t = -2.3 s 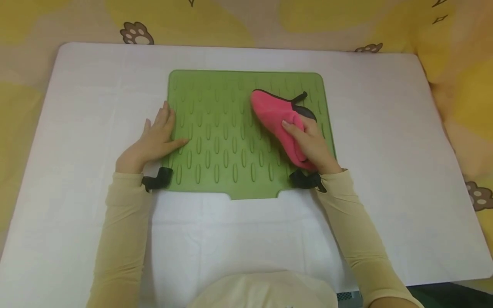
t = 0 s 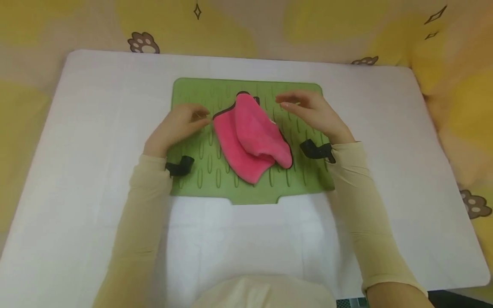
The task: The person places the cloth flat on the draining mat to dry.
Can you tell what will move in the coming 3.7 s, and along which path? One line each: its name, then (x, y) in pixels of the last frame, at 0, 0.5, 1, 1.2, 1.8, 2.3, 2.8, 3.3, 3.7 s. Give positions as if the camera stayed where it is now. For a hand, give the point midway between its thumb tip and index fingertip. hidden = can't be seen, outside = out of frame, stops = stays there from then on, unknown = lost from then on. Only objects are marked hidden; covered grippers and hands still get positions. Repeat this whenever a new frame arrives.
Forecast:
pink cloth with dark trim: (251, 137) (249, 139) (251, 137) (249, 136) (245, 136) (251, 134) (244, 132) (254, 129) (244, 128)
left hand: (206, 118) (217, 117) (218, 111) (216, 109) (213, 106) (212, 118) (196, 102) (201, 108) (187, 98)
right hand: (275, 103) (253, 109) (267, 108) (279, 102) (284, 114) (294, 105) (292, 109) (303, 96) (294, 109)

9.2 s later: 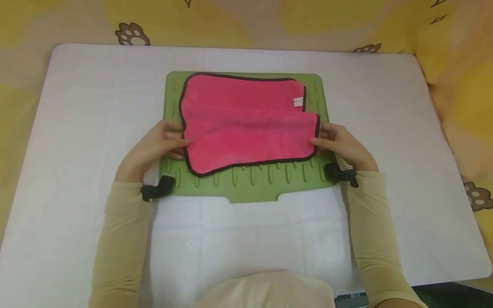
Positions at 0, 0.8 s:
left hand: (182, 137) (174, 158)
right hand: (307, 138) (318, 164)

